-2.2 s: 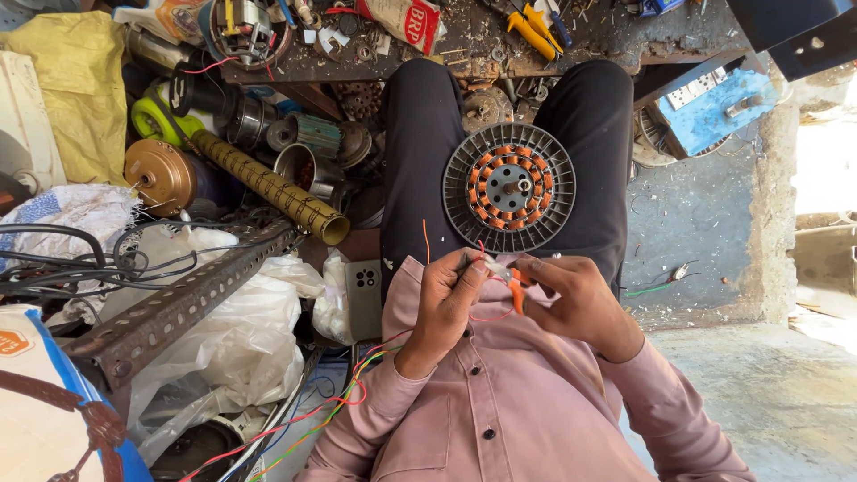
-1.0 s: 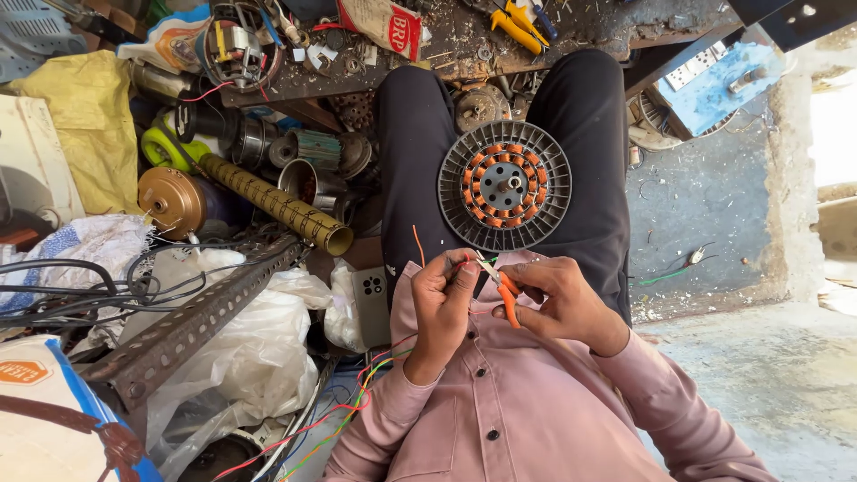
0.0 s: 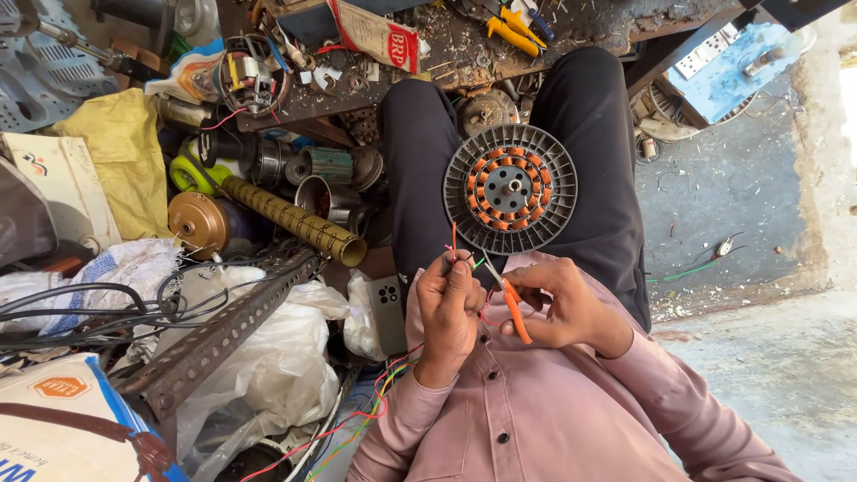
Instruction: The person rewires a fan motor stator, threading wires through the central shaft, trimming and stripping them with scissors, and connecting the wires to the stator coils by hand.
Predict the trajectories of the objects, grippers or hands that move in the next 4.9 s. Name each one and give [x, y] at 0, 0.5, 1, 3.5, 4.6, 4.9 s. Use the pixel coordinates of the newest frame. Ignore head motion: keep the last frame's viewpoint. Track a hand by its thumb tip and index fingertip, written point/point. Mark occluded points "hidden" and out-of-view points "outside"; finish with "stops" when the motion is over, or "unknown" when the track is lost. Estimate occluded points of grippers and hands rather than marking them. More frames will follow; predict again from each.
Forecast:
orange-handled scissors: [508, 292] [559, 201] [565, 218] [554, 215] stops
bundle of red, green, orange and black wires: [407, 355] [394, 364] [497, 302] [389, 369] [392, 376] [386, 378]
left hand: [459, 264]/[471, 263] [465, 275]/[470, 282] [523, 265]/[532, 273] [461, 293]/[468, 299] stops
right hand: [504, 329]/[503, 295] [557, 224]/[571, 213] [550, 245]/[556, 234] [679, 199]/[675, 197] [496, 297]/[505, 288] [483, 290]/[499, 302]

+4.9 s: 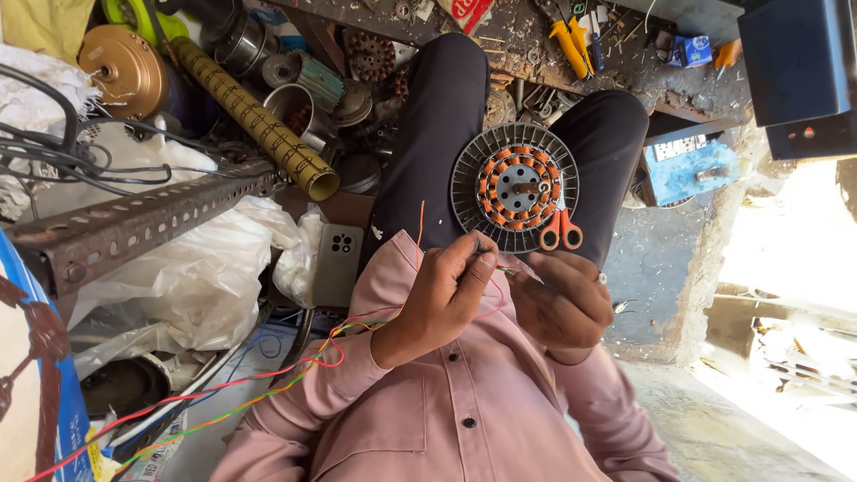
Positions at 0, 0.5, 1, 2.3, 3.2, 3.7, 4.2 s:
bundle of red, green, orange and black wires: [375, 319] [370, 289] [368, 281] [372, 282] stops
left hand: [492, 255]/[493, 266] [502, 272]/[494, 264] [506, 273]/[501, 264] [503, 268]/[500, 259] [507, 271]/[497, 262] stops
right hand: [512, 261]/[529, 277] [513, 283]/[520, 278] [512, 281]/[519, 276] [511, 276]/[521, 253] [510, 292]/[508, 284] [512, 293]/[507, 279] [502, 295]/[508, 273]

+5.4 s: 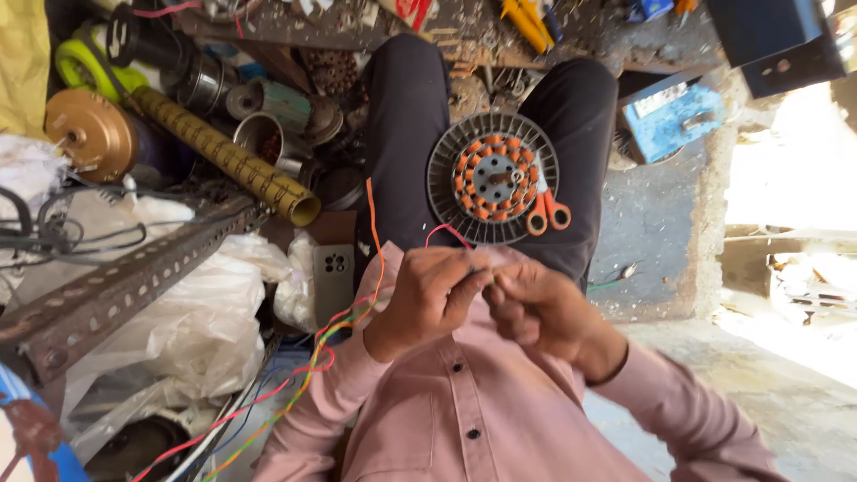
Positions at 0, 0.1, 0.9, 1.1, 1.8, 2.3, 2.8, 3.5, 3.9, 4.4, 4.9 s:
bundle of red, green, orange and black wires: [362, 304] [362, 300] [368, 302] [370, 299] [385, 359] [362, 284] [374, 289] [366, 294] [365, 295] [369, 291] [376, 288]
left hand: [492, 267]/[483, 263] [494, 272]/[485, 264] [498, 270]/[491, 263] [501, 271]/[493, 262] [508, 342]/[497, 343] [473, 232]/[468, 234] [466, 216]/[462, 217] [459, 222]/[455, 231] [458, 217]/[455, 225] [478, 204]/[470, 207] [481, 206]/[476, 204]
right hand: [504, 289]/[495, 279] [502, 296]/[497, 281] [503, 297]/[518, 267] [518, 265]/[513, 286] [549, 319]/[549, 333] [503, 226]/[510, 213] [499, 188]/[491, 180] [511, 170]/[509, 167] [503, 170]/[500, 169] [503, 176]/[497, 170] [507, 180]/[497, 173]

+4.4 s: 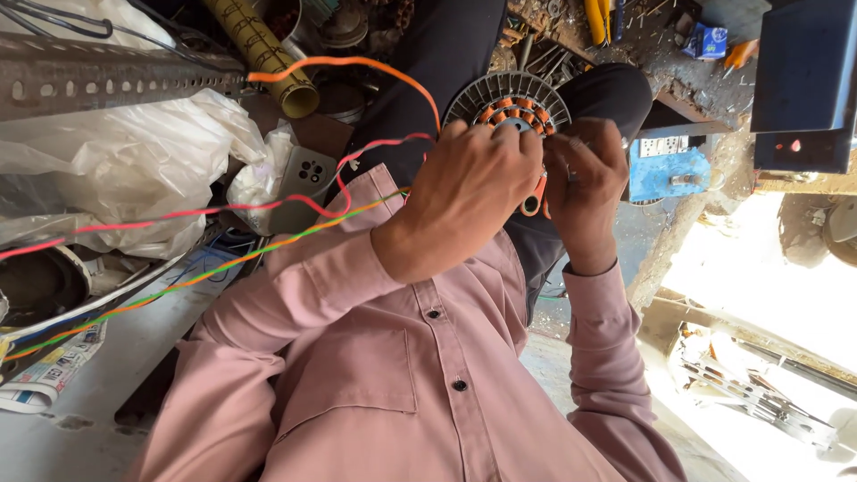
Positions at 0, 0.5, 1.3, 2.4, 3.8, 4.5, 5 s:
bundle of red, green, orange and black wires: [364, 208] [370, 209] [410, 243] [419, 206] [412, 155] [407, 162] [464, 159]
left hand: [521, 163]/[512, 161] [523, 166]/[520, 161] [545, 200]/[546, 170] [527, 232]/[514, 228] [539, 142]/[539, 141] [543, 140]/[549, 130] [478, 115]/[464, 94]
right hand: [551, 150]/[550, 139] [551, 155]/[548, 142] [598, 188]/[600, 178] [610, 151]/[606, 140] [564, 156]/[576, 133] [558, 154]/[563, 130] [545, 151]/[549, 138]

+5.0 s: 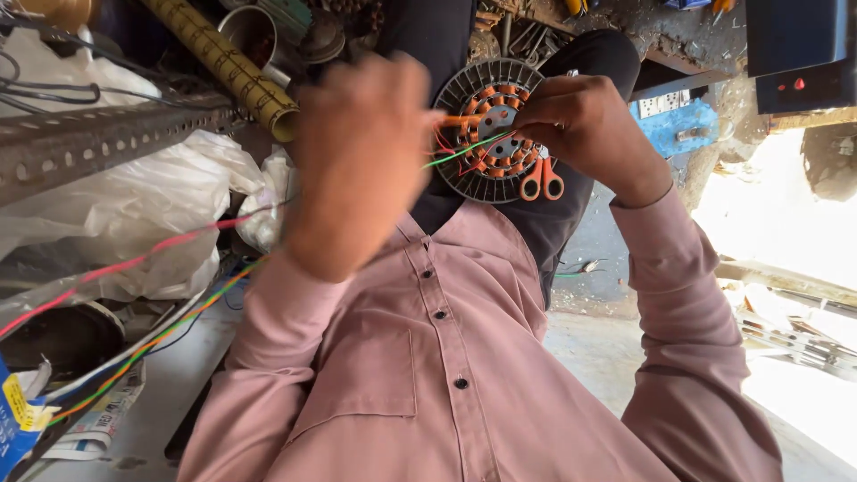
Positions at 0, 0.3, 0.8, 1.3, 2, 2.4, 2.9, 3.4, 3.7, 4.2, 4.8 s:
bundle of red, green, orange and black wires: [435, 161] [393, 202] [375, 186] [383, 177] [382, 172] [381, 176] [382, 174] [390, 171] [405, 167] [374, 177] [369, 184]
left hand: [437, 118]/[419, 101] [542, 267]/[545, 256] [508, 134]/[498, 125] [517, 122]/[512, 130] [519, 122]/[515, 127] [523, 125]/[513, 134] [534, 130]/[515, 135] [530, 124]/[525, 130] [542, 119]/[536, 123] [529, 127]/[512, 128] [519, 121]/[515, 113]
right hand: [514, 136]/[515, 123] [522, 129]/[523, 119] [525, 134]/[525, 120] [533, 133]/[537, 119] [537, 126]/[544, 119] [548, 138]/[558, 101] [513, 122]/[533, 117] [518, 141]/[536, 121] [522, 147]/[543, 121] [526, 139]/[541, 120] [527, 130]/[529, 119]

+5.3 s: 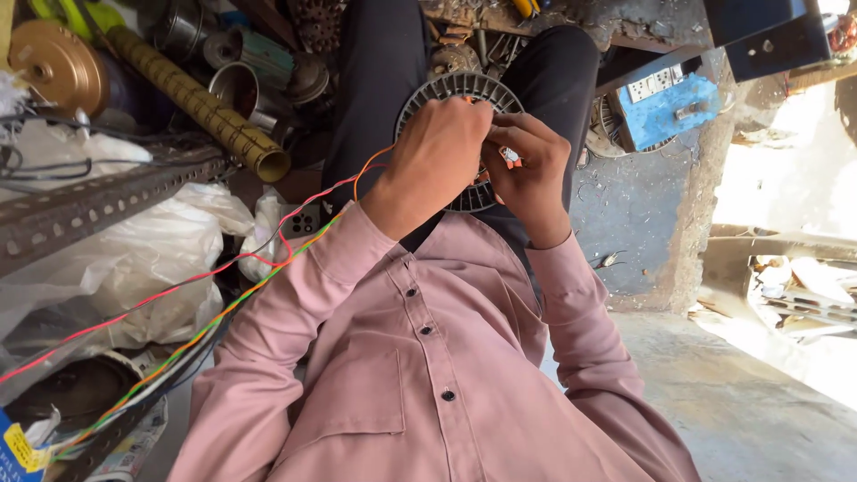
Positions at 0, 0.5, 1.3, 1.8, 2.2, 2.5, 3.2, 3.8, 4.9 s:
orange-handled scissors: [513, 162] [513, 162] [513, 162] [532, 172] [535, 170] [503, 236] [434, 231] [439, 231] [443, 232]
bundle of red, green, orange and black wires: [340, 209] [341, 226] [357, 220] [364, 220] [365, 215] [366, 216] [373, 216] [371, 219] [356, 221]
left hand: [481, 140]/[476, 125] [472, 144]/[462, 145] [415, 186]/[398, 204] [421, 188]/[406, 205] [416, 188]/[408, 199] [417, 186]/[408, 200] [424, 192]/[410, 214] [423, 195]/[405, 221] [417, 196]/[408, 213]
right hand: [485, 148]/[486, 131] [486, 146]/[488, 137] [507, 158]/[512, 142] [524, 195]/[541, 167] [538, 190]/[547, 167] [494, 258]/[497, 229] [429, 269]/[438, 255] [436, 266]/[442, 255] [444, 268]/[445, 261]

